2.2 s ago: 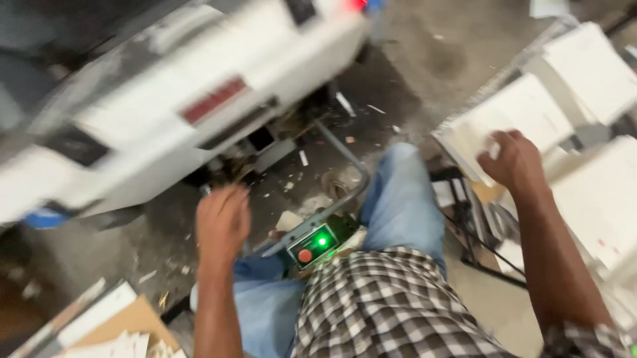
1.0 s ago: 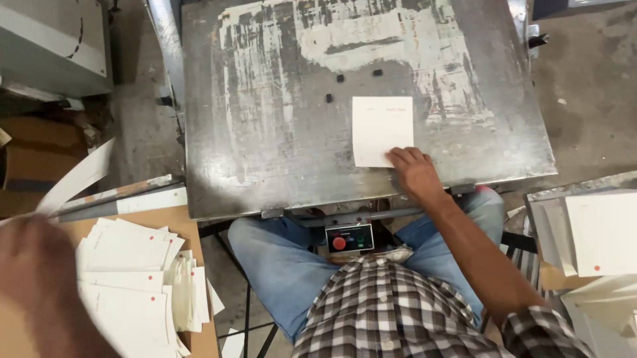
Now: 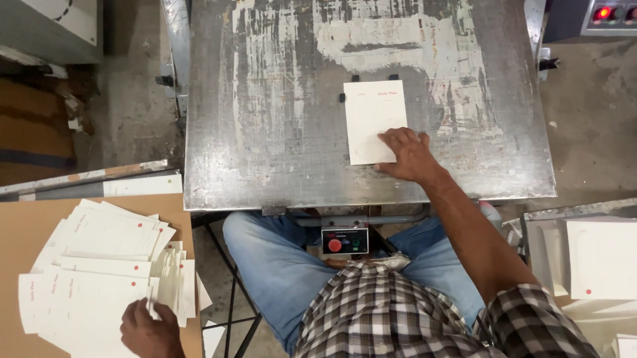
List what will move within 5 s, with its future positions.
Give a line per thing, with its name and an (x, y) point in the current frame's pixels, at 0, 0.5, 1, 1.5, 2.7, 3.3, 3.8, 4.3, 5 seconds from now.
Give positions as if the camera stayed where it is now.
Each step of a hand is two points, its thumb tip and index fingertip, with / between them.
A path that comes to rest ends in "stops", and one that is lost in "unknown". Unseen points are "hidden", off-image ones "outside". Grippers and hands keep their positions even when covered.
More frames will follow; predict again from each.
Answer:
white card with red print: (88, 312) (102, 307) (102, 307) (102, 307) (102, 307) (102, 307) hidden hidden hidden
white card with red print: (375, 121) (370, 110) hidden hidden (380, 106) (282, 114) (102, 306) (93, 301) (113, 301)
white card with red print: (605, 260) (605, 260) (605, 260) (605, 260) outside (438, 135) (380, 118) (380, 115) (388, 105)
left hand: (152, 306)/(145, 306) (216, 265)/(210, 256) (248, 240)/(248, 233) (270, 234)/(273, 226) (370, 150)/(370, 130) (224, 121)/(225, 125) (102, 314)/(110, 321) (148, 299)/(150, 304) (192, 279)/(184, 272)
right hand: (380, 167)/(383, 136) (368, 126)/(380, 104) (498, 189)/(510, 179) (551, 250)/(578, 246) outside (458, 176)/(448, 158) (401, 157)/(388, 141) (399, 151)/(388, 139) (370, 135)/(380, 112)

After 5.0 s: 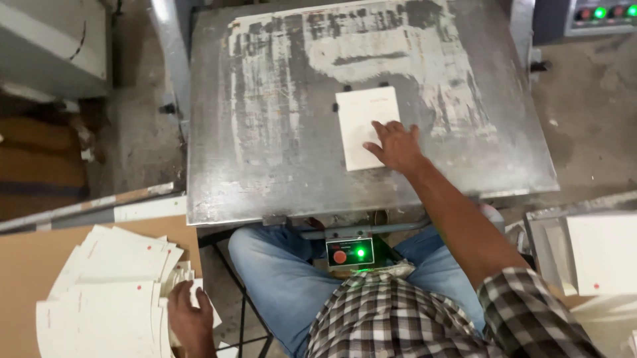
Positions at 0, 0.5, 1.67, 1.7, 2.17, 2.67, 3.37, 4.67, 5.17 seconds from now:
white card with red print: (369, 127) (369, 127) (369, 127) (369, 127) (369, 127) (393, 112) (110, 313) (153, 306) (153, 306)
white card with red print: (606, 255) (606, 255) (626, 244) (634, 245) outside (621, 190) (377, 131) (378, 107) (378, 107)
left hand: (197, 290)/(189, 283) (225, 254)/(222, 246) (281, 227)/(283, 217) (290, 219)/(293, 210) (376, 143)/(372, 124) (350, 125)/(353, 126) (101, 351)/(104, 354) (204, 286)/(199, 278) (217, 247)/(214, 243)
right hand: (367, 144)/(376, 122) (448, 159)/(455, 144) (559, 260)/(577, 249) (566, 262)/(581, 249) (609, 267)/(606, 261) (616, 215)/(608, 214) (398, 166)/(387, 153) (364, 129)/(373, 111) (493, 192)/(501, 186)

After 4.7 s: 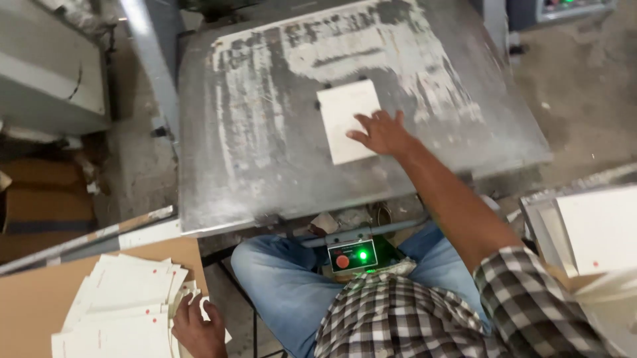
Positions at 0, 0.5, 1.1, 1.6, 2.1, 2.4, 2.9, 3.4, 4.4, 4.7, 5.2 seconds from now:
white card with red print: (351, 121) (351, 121) (351, 121) (351, 121) (351, 121) (361, 124) (187, 157) (106, 339) (118, 327) stops
white card with red print: (601, 232) (601, 232) (613, 218) (611, 215) outside (549, 192) (390, 148) (356, 128) (360, 93) stops
left hand: (205, 303)/(199, 296) (216, 263)/(213, 260) (234, 256)/(235, 252) (265, 228)/(268, 220) (366, 145)/(361, 127) (358, 163)/(358, 161) (131, 166)/(131, 172) (134, 343)/(141, 347) (173, 324)/(166, 322) (202, 285)/(197, 280) (219, 256)/(216, 252)
right hand: (349, 134)/(357, 116) (481, 185)/(487, 178) (551, 237)/(576, 223) (552, 236)/(572, 222) (615, 242)/(611, 239) outside (416, 179)/(402, 164) (382, 163)/(371, 151) (353, 155)/(361, 132) (371, 130)/(379, 110) (532, 220)/(569, 199)

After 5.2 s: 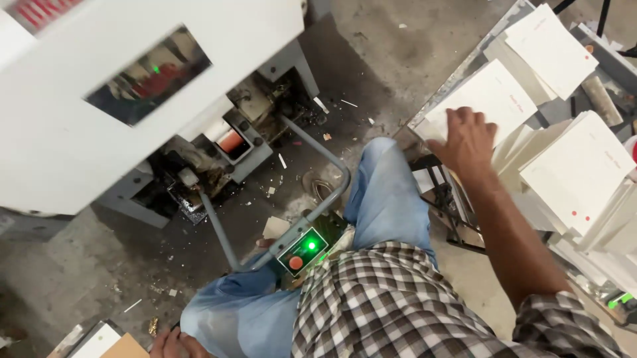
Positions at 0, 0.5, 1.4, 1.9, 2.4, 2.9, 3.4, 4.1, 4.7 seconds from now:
white card with red print: (201, 116) (201, 116) (201, 116) (200, 143) (133, 326) outside outside outside outside
white card with red print: (485, 107) (480, 108) (501, 94) (451, 67) (253, 147) (232, 144) (235, 142) (187, 106) hidden
left hand: (181, 332)/(175, 331) (187, 333)/(183, 329) (237, 156)/(226, 144) (198, 169)/(199, 169) unknown
right hand: (427, 142)/(445, 109) (449, 148)/(460, 121) (500, 125)/(494, 121) (466, 93)/(462, 89) (292, 172)/(275, 160) (275, 160)/(257, 156) (275, 157)/(259, 153) (211, 135)/(205, 102) (426, 145)/(440, 117)

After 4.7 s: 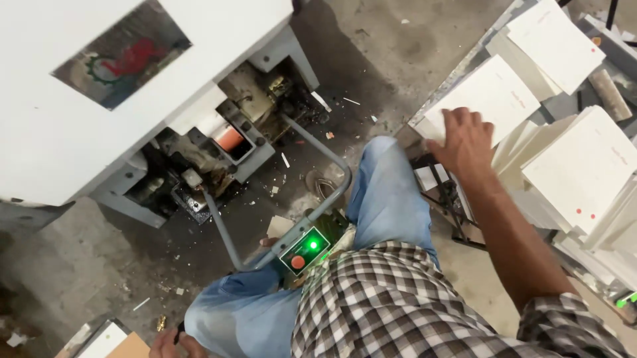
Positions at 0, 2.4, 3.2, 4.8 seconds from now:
white card with red print: (486, 102) (239, 149) (226, 148) hidden
right hand: (424, 141)/(437, 113) (286, 166)/(266, 161) (274, 158)/(258, 157) unknown

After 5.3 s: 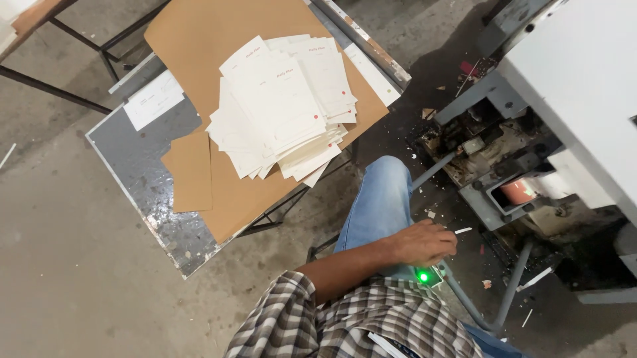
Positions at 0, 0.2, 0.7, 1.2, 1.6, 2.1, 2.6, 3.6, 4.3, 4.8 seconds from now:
white card with red print: hidden hidden (596, 221) (577, 249) (562, 249) (386, 144) (237, 55) hidden hidden hidden
white card with red print: hidden hidden hidden hidden outside (599, 252) (594, 245) hidden hidden hidden
left hand: (440, 258)/(451, 255) (444, 259)/(455, 254) (488, 265)/(502, 265) (516, 255)/(518, 254) (493, 230)/(503, 233) (285, 50)/(284, 53) (211, 30)/(216, 38) unknown

